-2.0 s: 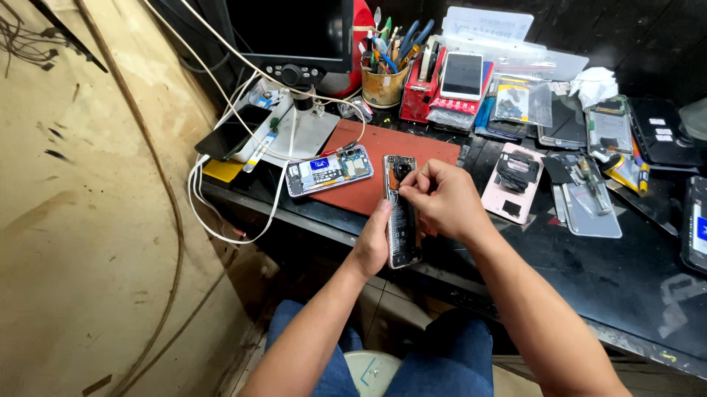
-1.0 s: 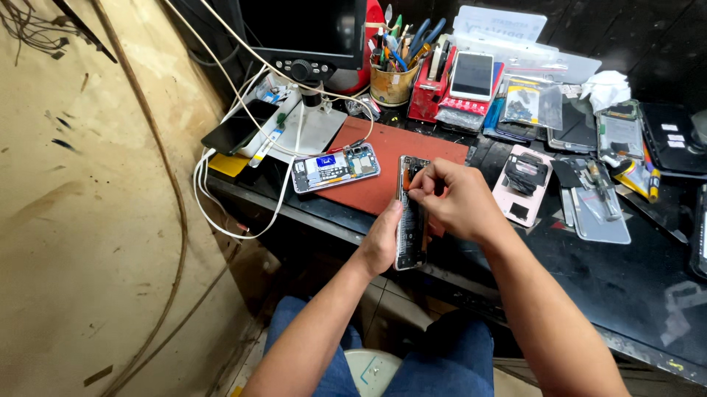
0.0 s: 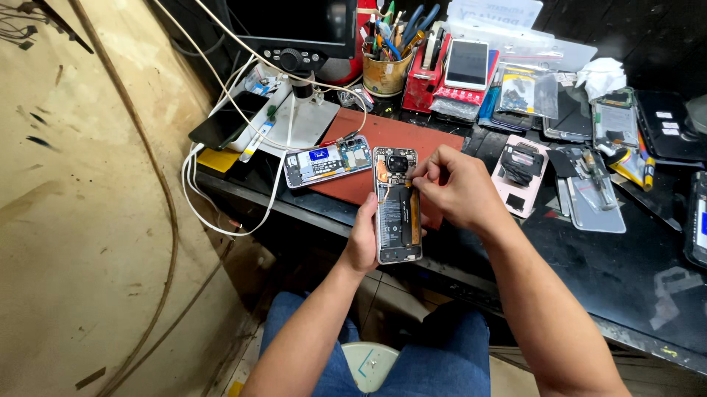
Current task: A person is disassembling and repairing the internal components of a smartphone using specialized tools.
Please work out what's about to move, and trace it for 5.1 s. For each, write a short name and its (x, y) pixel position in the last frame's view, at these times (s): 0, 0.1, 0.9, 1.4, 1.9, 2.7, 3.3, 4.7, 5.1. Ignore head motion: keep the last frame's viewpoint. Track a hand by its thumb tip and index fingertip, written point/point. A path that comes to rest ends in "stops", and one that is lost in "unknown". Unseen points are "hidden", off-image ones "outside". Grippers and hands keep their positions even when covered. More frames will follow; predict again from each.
opened smartphone with black battery and orange flex cable: (398, 206) (397, 207) (396, 198) (438, 137) (436, 129) (440, 126) (437, 124) (432, 111) (428, 113)
left hand: (379, 194)/(415, 190) (378, 193)/(415, 190) (372, 178)/(415, 176) (425, 114)/(463, 126) (421, 111)/(437, 112) (419, 107)/(446, 102) (414, 106)/(446, 96) (411, 107)/(431, 86) (406, 109)/(427, 86)
right hand: (417, 184)/(430, 181) (417, 186)/(430, 182) (457, 170)/(464, 167) (447, 210)/(451, 206) (552, 162)/(554, 159) (567, 192)/(576, 202) (581, 184)/(579, 176) (502, 70)/(506, 61) (495, 70)/(500, 61)

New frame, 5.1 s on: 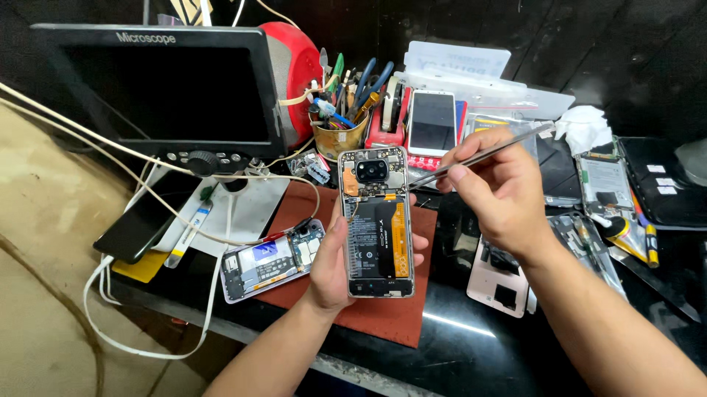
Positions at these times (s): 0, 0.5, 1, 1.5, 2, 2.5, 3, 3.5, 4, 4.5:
long metal tweezers: (482, 154) (477, 166) (482, 174) (465, 169) (500, 157) (481, 162) (476, 162) (457, 162) (480, 158) (474, 165)
left hand: (346, 225)/(374, 183) (343, 223)/(369, 180) (340, 225)/(365, 181) (336, 221)/(364, 180) (339, 228)/(364, 182) (346, 234)/(364, 186) (343, 236)/(359, 188) (343, 233)/(359, 185) (338, 231)/(358, 179) (341, 231)/(364, 181)
right hand: (455, 169)/(461, 156) (449, 176)/(458, 166) (448, 183)/(462, 172) (444, 175)/(455, 166) (470, 162)/(480, 151) (452, 171)/(459, 160) (450, 172)/(454, 161) (442, 163)/(443, 159) (466, 158)/(465, 151) (472, 159)/(458, 161)

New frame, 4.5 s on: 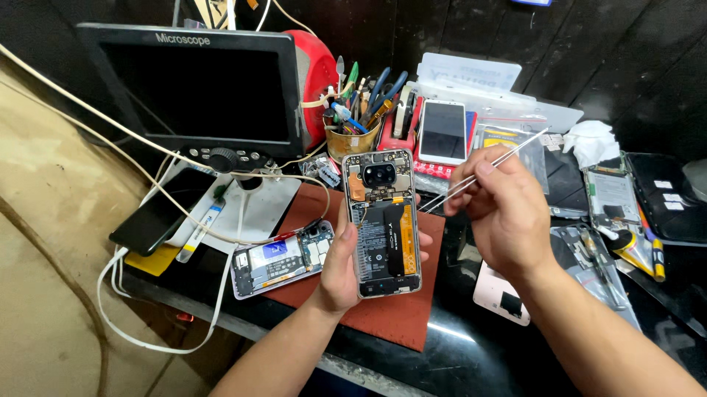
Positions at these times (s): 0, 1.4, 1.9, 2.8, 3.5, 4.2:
opened smartphone with black battery and orange flex cable: (382, 224) (379, 222) (376, 221) (382, 223) (384, 223) (401, 232)
long metal tweezers: (484, 171) (477, 168) (470, 174) (473, 181) (468, 175) (454, 183)
left hand: (353, 230)/(377, 183) (347, 224)/(376, 182) (346, 221)/(372, 181) (351, 226)/(377, 187) (354, 226)/(380, 186) (370, 229)/(396, 197)
right hand: (482, 164)/(468, 167) (458, 168)/(458, 167) (455, 169)/(456, 169) (449, 182)/(453, 179) (451, 174)/(452, 174) (444, 193)/(432, 198)

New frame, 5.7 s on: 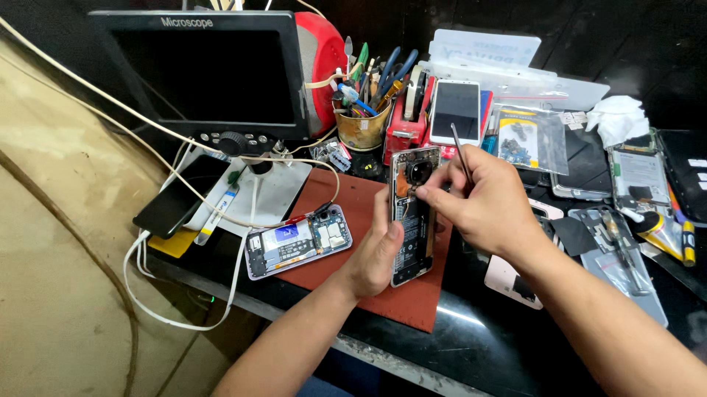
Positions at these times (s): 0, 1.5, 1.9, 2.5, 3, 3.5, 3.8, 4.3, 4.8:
opened smartphone with black battery and orange flex cable: (413, 216) (405, 212) (389, 200) (397, 207) (403, 204) (410, 204) (411, 202) (408, 213) (411, 215)
long metal tweezers: (463, 160) hidden (509, 110) (448, 287) (461, 292) stops
craft knife with dark handle and brass collar: (621, 247) (621, 247) (621, 247) (621, 247) (610, 224) (538, 199) (466, 228) (462, 247) (465, 263)
left hand: (397, 220)/(411, 180) (369, 207)/(401, 171) (358, 191)/(401, 168) (361, 192)/(401, 172) (399, 210)/(389, 169) (404, 218)/(400, 181) (408, 223)/(399, 190) (413, 234)/(406, 198) (413, 238)/(425, 184)
right hand: (429, 193)/(451, 190) (430, 175)/(433, 170) (509, 135)/(503, 139) (459, 295)/(463, 283) (608, 236)/(627, 238) (540, 213)/(540, 199) (434, 208)/(430, 186) (438, 216)/(424, 202) (444, 223)/(426, 213)

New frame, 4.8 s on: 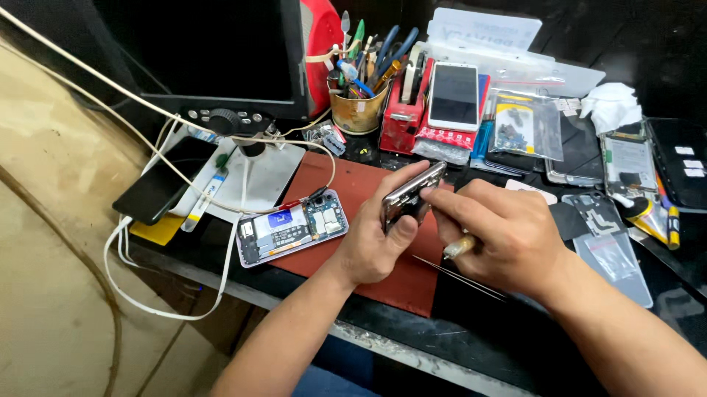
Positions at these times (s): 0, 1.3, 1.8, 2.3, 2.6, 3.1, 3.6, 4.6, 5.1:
craft knife with dark handle and brass collar: (465, 245) (512, 175) (477, 213) (470, 213) (471, 212) (449, 206) (443, 204) (459, 209) (461, 216)
right hand: (443, 204)/(426, 194) (499, 194)/(472, 143) (464, 222)/(459, 203) (459, 219)/(454, 201) (459, 218)/(456, 202) (453, 219)/(448, 196) (447, 223)/(441, 200) (447, 217)/(448, 191) (442, 219)/(450, 190)

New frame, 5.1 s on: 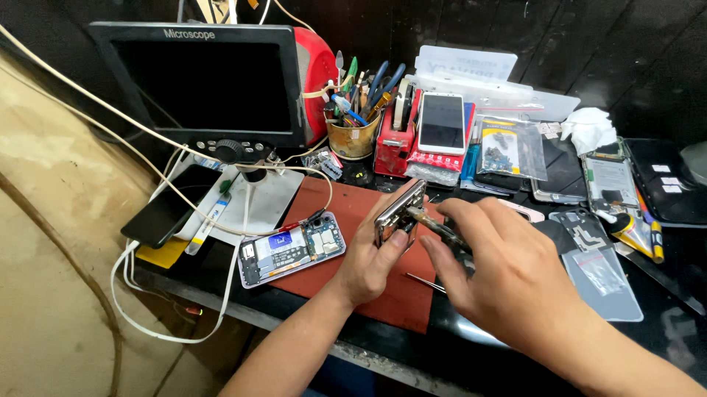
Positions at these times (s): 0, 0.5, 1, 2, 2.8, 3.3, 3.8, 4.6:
opened smartphone with black battery and orange flex cable: (400, 214) (401, 215) (402, 215) (398, 221) (395, 220) (395, 219) (383, 218) (392, 242)
craft knife with dark handle and brass collar: (446, 233) (438, 227) (445, 232) (591, 224) hidden hidden hidden (446, 243)
left hand: (404, 231)/(416, 184) (405, 234)/(418, 187) (405, 234)/(417, 186) (393, 224)/(401, 185) (386, 223)/(398, 183) (385, 222)/(406, 189) (343, 204)/(389, 182) (350, 195)/(406, 186)
right hand: (432, 236)/(438, 209) (439, 237)/(440, 210) (441, 238)/(438, 224) (582, 238)/(575, 216) (523, 282)/(524, 283) (513, 273)/(516, 270) (470, 234)/(463, 214) (421, 225)/(414, 210)

